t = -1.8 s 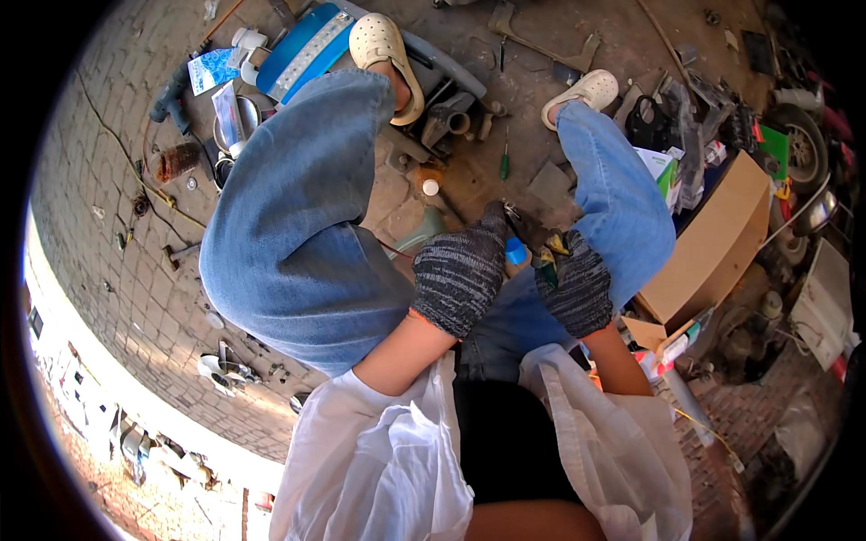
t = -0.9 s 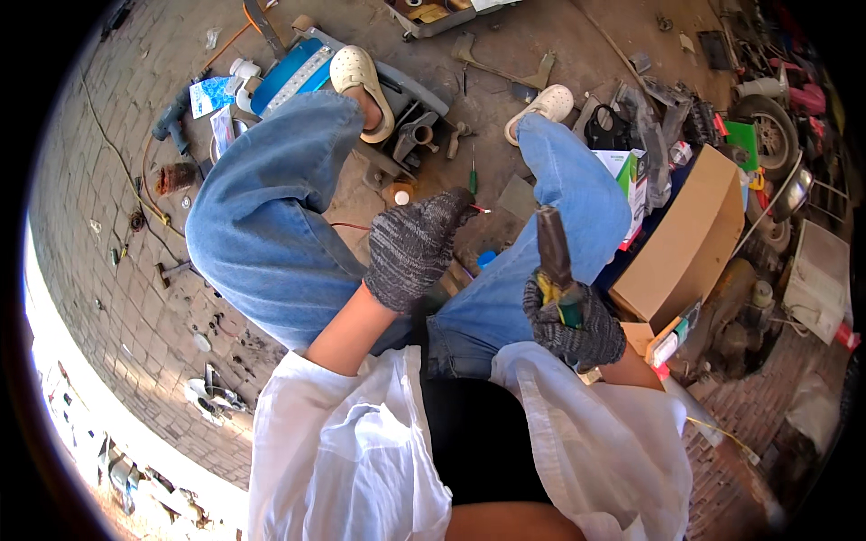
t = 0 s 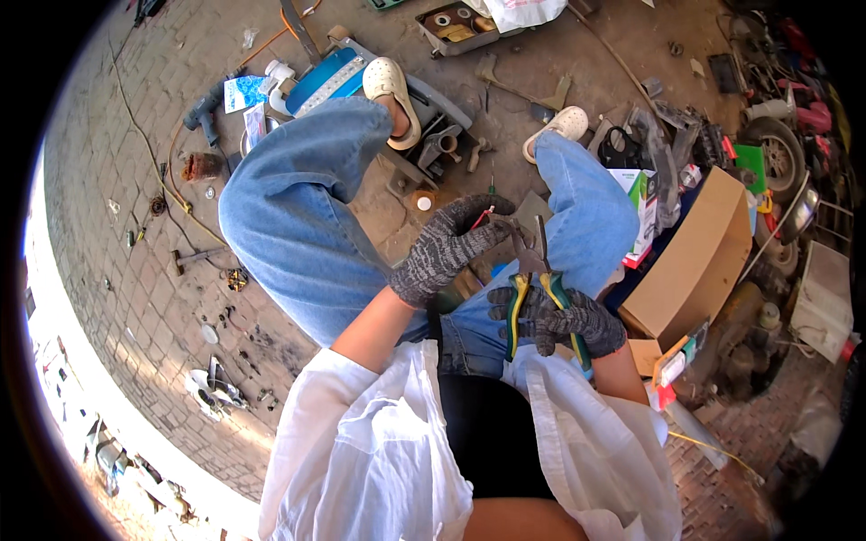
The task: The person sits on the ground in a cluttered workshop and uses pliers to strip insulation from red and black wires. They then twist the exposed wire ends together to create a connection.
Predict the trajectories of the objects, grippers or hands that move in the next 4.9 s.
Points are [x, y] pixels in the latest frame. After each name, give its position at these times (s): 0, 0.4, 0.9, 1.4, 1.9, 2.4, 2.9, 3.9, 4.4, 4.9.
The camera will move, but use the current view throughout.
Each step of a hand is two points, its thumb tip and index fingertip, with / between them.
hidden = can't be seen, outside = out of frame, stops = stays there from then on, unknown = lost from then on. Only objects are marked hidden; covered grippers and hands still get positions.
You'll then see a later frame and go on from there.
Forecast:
pliers with yellow and green handles: [534, 275] [558, 265] [577, 204] [601, 228] [601, 280] [589, 351] [584, 331] [588, 303] stops
thin red wire: [480, 218] [493, 205] [507, 272] [500, 270] [484, 213] [415, 176] [412, 163] [415, 284] [393, 271] [390, 273]
left hand: [498, 223]/[508, 206] [516, 216]/[526, 204] [436, 300]/[470, 289] [420, 306]/[337, 287] [576, 295]/[610, 270] [528, 308]/[565, 293] [530, 298]/[567, 277] [531, 297]/[542, 277] [519, 308]/[552, 277] [516, 300]/[543, 274]
right hand: [543, 313]/[506, 285] [538, 303]/[522, 283] [545, 218]/[536, 206] [551, 247]/[552, 226] [552, 316]/[571, 260] [574, 395]/[577, 327] [569, 367]/[582, 322] [574, 313]/[594, 288] [579, 319]/[600, 291] [576, 313]/[595, 285]

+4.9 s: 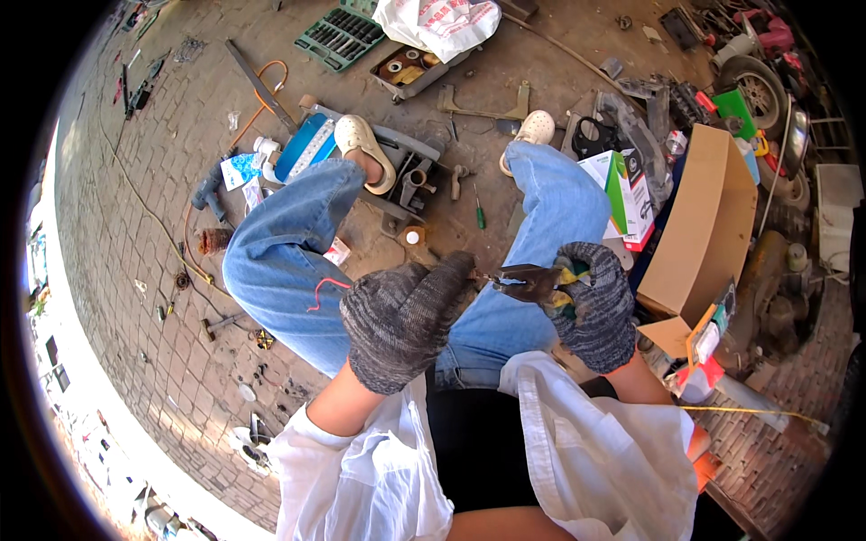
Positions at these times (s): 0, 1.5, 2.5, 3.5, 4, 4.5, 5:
pliers with yellow and green handles: [553, 284] [547, 264] [552, 259] [526, 294] [568, 248] [522, 287] [493, 285]
thin red wire: [333, 281] [325, 277] [324, 265] [471, 280] [479, 233] [350, 237] [338, 261]
left hand: [454, 291]/[466, 259] [457, 267]/[459, 244] [457, 259]/[470, 224] [460, 265]/[469, 264] [462, 238]/[468, 219] [452, 239]/[456, 215] [449, 236]/[448, 209]
right hand: [545, 299]/[556, 266] [548, 284]/[560, 261] [541, 272]/[561, 244] [531, 307]/[534, 280] [549, 280]/[543, 257] [530, 328]/[486, 313] [488, 321]/[477, 303]

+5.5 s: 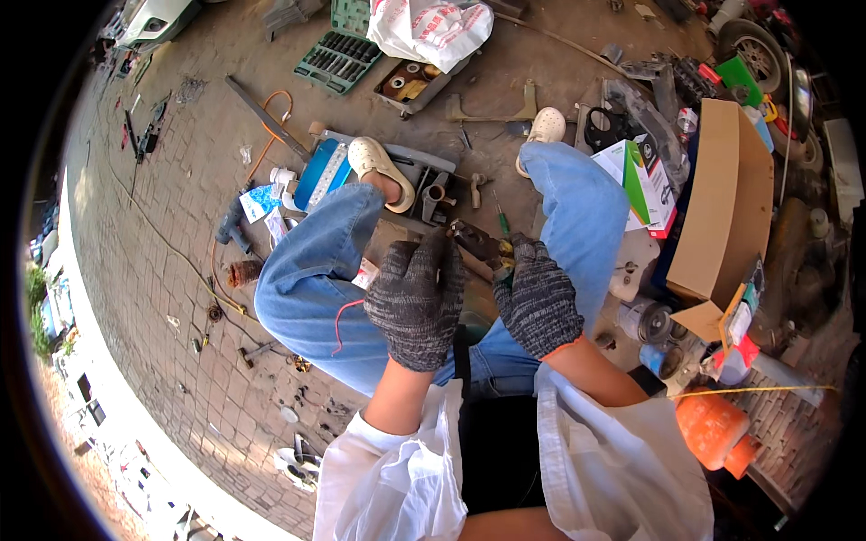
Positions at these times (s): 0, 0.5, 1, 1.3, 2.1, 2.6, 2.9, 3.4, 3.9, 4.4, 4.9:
pliers with yellow and green handles: [495, 252] [475, 248] [474, 245] [478, 255] [493, 274] [484, 265] [488, 287] [493, 305] [495, 257] [514, 300] [522, 330]
thin red wire: [349, 304] [342, 301] [346, 296] [429, 237] [436, 237] [328, 288] [330, 299] [466, 354] [461, 231] [467, 269] [476, 268]
left hand: [445, 251]/[440, 233] [424, 241]/[417, 228] [429, 241]/[425, 228] [424, 251]/[419, 238] [424, 253]/[419, 237] [429, 259]/[427, 243] [430, 262]/[431, 250] [436, 257]/[449, 261] [465, 249]/[463, 242] [455, 256]/[460, 249] [470, 267]/[471, 255]
right hand: [502, 279]/[515, 240] [483, 271]/[503, 232] [486, 271]/[502, 233] [495, 266]/[500, 237] [482, 279]/[493, 252] [487, 273]/[499, 245] [477, 296]/[488, 268] [466, 327]/[460, 299] [492, 267]/[502, 248] [498, 319]/[501, 287] [520, 375]/[490, 338]

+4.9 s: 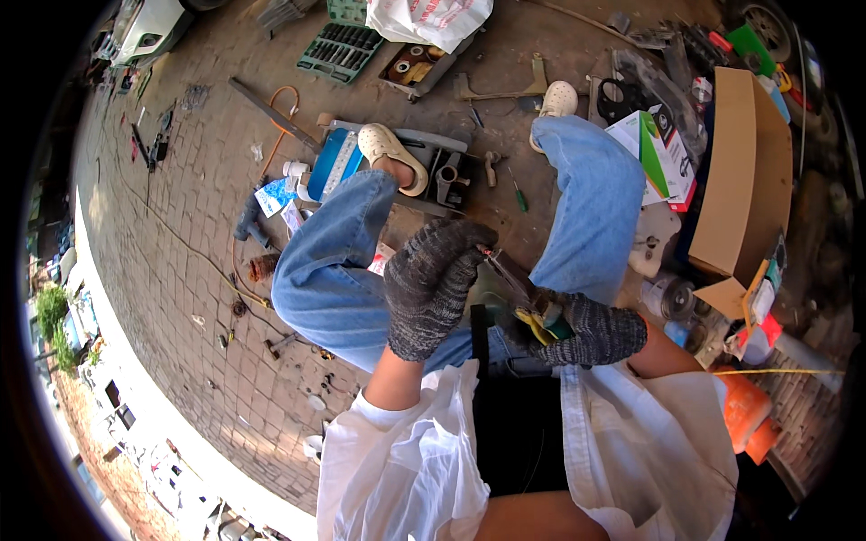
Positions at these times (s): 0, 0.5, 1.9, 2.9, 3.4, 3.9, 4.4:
pliers with yellow and green handles: [536, 311] [538, 304] [538, 298] [544, 284] [560, 244] [572, 277] [572, 309]
thin red wire: [483, 250] [485, 250] [353, 317] [491, 239] [494, 244] [506, 266] [509, 282]
left hand: [476, 249]/[478, 236] [482, 254]/[484, 236] [460, 250]/[478, 232] [482, 256]/[486, 230] [484, 269]/[489, 252] [486, 274]/[496, 250] [499, 299]/[515, 272]
right hand: [535, 358]/[505, 320] [537, 365]/[502, 317] [538, 356]/[511, 305] [526, 325]/[514, 294] [569, 250]/[570, 218] [568, 304]/[565, 283] [585, 344]/[571, 355]

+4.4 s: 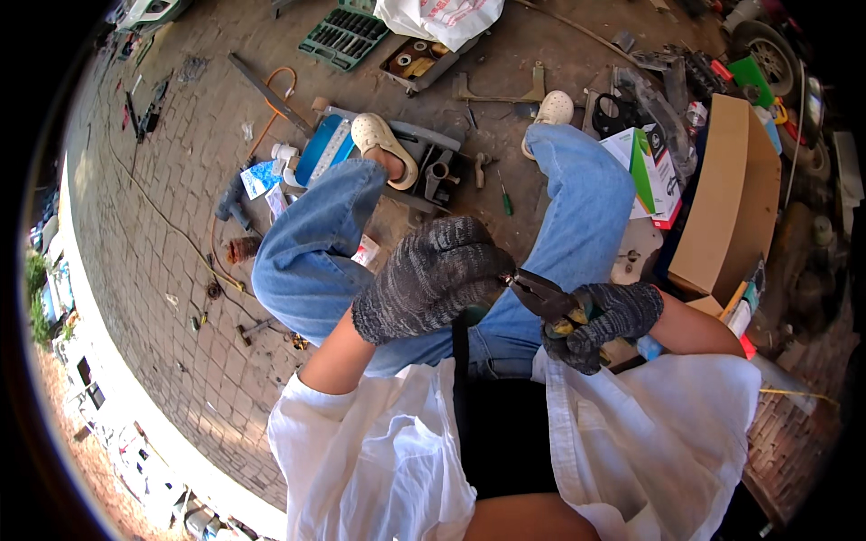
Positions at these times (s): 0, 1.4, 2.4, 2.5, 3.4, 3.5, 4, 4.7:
pliers with yellow and green handles: [562, 311] [534, 299] [535, 298] [535, 297] [541, 284] [543, 284] [552, 289] [545, 293]
thin red wire: [505, 279] [460, 330] [490, 262] [492, 258] [489, 243] [370, 282] [495, 256] [487, 257]
left hand: [492, 295]/[511, 269] [473, 273]/[482, 247] [473, 281]/[500, 241] [472, 282]/[498, 243] [482, 259]/[491, 222] [479, 256]/[483, 228] [487, 276]/[492, 264] [480, 280]/[486, 263]
right hand: [574, 346]/[557, 356] [527, 336]/[524, 276] [533, 341]/[517, 301] [532, 338]/[518, 297] [531, 323]/[526, 289] [532, 323]/[529, 282] [543, 324]/[540, 274] [538, 325]/[536, 294]

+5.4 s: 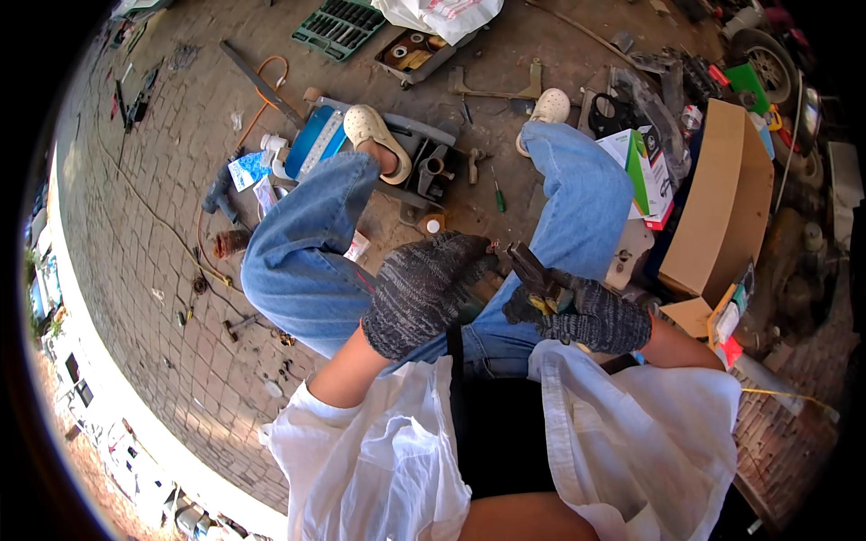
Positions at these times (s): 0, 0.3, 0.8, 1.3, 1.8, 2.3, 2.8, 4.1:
pliers with yellow and green handles: [541, 287] [550, 267] [574, 245] [573, 296] [565, 270] [550, 261] [553, 266] [556, 302]
thin red wire: [365, 284] [492, 255] [507, 272] [362, 312] [500, 273] [499, 266] [511, 270] [509, 285]
left hand: [481, 271]/[485, 253] [492, 274]/[489, 280] [503, 295]/[494, 288] [506, 314]/[501, 297] [496, 301]/[499, 303] [497, 290]/[499, 289] [509, 293]/[506, 291] [501, 319]/[509, 293]
right hand: [536, 321]/[521, 297] [536, 292]/[538, 257] [525, 283]/[534, 237] [527, 319]/[539, 282] [534, 280]/[541, 244] [544, 263]/[548, 224] [540, 269]/[543, 239] [527, 327]/[524, 300]

